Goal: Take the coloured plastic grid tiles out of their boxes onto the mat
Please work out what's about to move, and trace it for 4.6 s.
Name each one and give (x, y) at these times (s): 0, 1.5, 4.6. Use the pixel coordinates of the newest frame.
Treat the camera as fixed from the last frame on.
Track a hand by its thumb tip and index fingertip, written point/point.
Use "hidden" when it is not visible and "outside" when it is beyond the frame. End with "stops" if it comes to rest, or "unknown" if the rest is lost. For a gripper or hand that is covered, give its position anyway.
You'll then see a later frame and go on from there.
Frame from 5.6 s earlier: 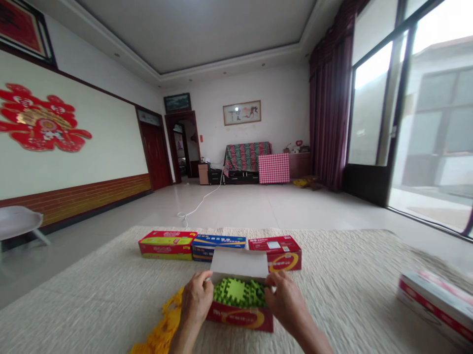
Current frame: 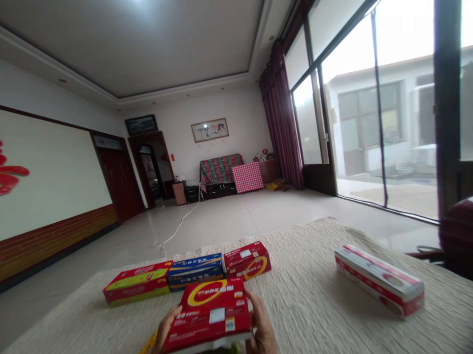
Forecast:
red cardboard box with yellow swirl: (211, 315) outside outside
bunch of green plastic grid tiles: (233, 349) outside outside
left hand: (186, 332)/(180, 306) (245, 324)/(245, 343) (235, 349)/(238, 325)
right hand: (243, 319)/(245, 293) (326, 328)/(318, 323) (343, 331)/(335, 321)

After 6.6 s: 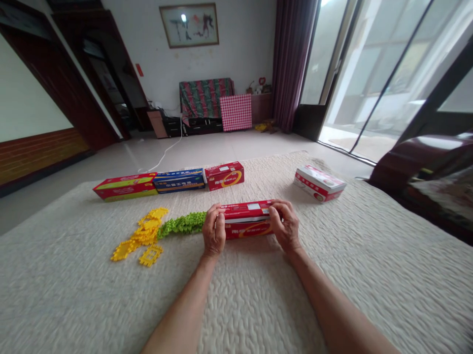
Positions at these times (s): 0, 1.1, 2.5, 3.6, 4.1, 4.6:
red cardboard box with yellow swirl: (248, 220) (250, 220) (246, 220) (246, 217) (262, 189) (264, 183)
left hand: (220, 215)/(226, 213) (228, 216)/(236, 212) (226, 215)/(232, 210) (222, 212)/(219, 202) (234, 205)/(233, 197) (234, 205)/(233, 198)
right hand: (273, 209)/(270, 211) (270, 209)/(268, 210) (270, 212)/(265, 211) (271, 220)/(265, 210) (278, 194)/(271, 182) (274, 187)/(267, 175)

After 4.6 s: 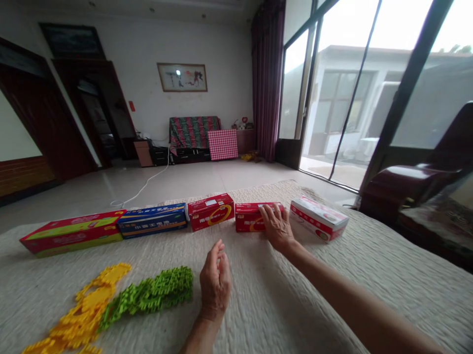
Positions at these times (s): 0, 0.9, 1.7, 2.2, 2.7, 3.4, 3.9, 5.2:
red cardboard box with yellow swirl: (257, 217) (260, 200) stops
red cardboard box with yellow swirl: (211, 211) (211, 211) (213, 211) (223, 220) (199, 284) (204, 300) (211, 300) (213, 299)
left hand: (223, 254)/(221, 242) (223, 255)/(223, 244) (200, 254)/(197, 246) (194, 255)/(191, 243) (148, 284)/(164, 269) (159, 296)/(163, 273) (169, 296)/(172, 270) (172, 301)/(175, 274)
right hand: (269, 222)/(259, 208) (268, 204)/(262, 192) (221, 214)/(212, 197) (233, 222)/(227, 205) (221, 287)/(212, 252) (240, 289)/(227, 260) (249, 287)/(232, 254) (244, 270)/(235, 260)

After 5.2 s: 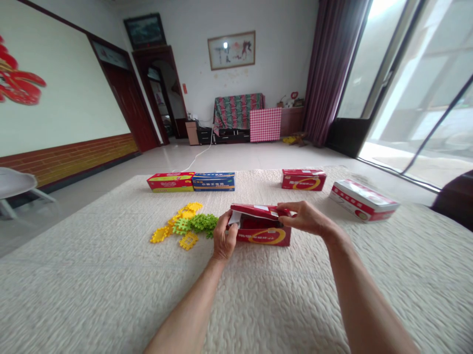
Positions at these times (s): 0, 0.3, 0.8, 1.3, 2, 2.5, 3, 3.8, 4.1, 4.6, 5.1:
red cardboard box with yellow swirl: (260, 227) (261, 225) (261, 223) (261, 230) (264, 229) (264, 229) (251, 206) (213, 194) (209, 191) (207, 188) (232, 186)
bunch of red plastic grid tiles: hidden hidden (260, 223) (262, 229) (260, 230) (262, 229) (250, 217) (209, 203) (206, 212) (211, 238) (211, 238)
left hand: (234, 223)/(234, 211) (233, 223)/(235, 211) (234, 224)/(234, 211) (225, 217)/(219, 204) (236, 217)/(235, 219) (235, 219)/(243, 202) (221, 208)/(226, 190) (186, 200)/(184, 186) (184, 205)/(180, 192) (184, 196)/(181, 185) (208, 191)/(204, 174)
right hand: (282, 219)/(275, 213) (280, 212)/(275, 208) (287, 196)/(284, 194) (290, 206)/(286, 208) (303, 222)/(300, 210) (293, 229)/(290, 213) (281, 212)/(278, 195) (238, 201)/(237, 191) (234, 202)/(232, 192) (231, 194)/(229, 185) (256, 187)/(256, 174)

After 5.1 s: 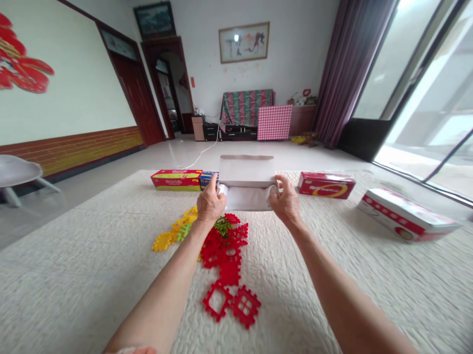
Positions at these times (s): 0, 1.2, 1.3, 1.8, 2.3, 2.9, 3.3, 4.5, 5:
red cardboard box with yellow swirl: (247, 189) (280, 218) (283, 219) (285, 224) (284, 223) (285, 223) (284, 223) (270, 183) (272, 185)
bunch of red plastic grid tiles: (226, 258) (226, 258) (226, 258) (226, 258) (226, 258) (226, 258) (226, 258) (226, 258) (211, 263)
left hand: (219, 193)/(215, 173) (253, 211)/(245, 193) (253, 211)/(243, 193) (255, 209)/(254, 199) (259, 207)/(260, 206) (256, 209)/(259, 208) (253, 210)/(258, 209) (254, 216)/(257, 210) (235, 242)/(237, 237)
right hand: (275, 192)/(275, 177) (307, 209)/(307, 189) (307, 203)/(306, 188) (304, 220)/(299, 212) (301, 220)/(298, 213) (302, 221)/(300, 219) (300, 222)/(296, 220) (276, 187)/(270, 175) (232, 224)/(229, 220)

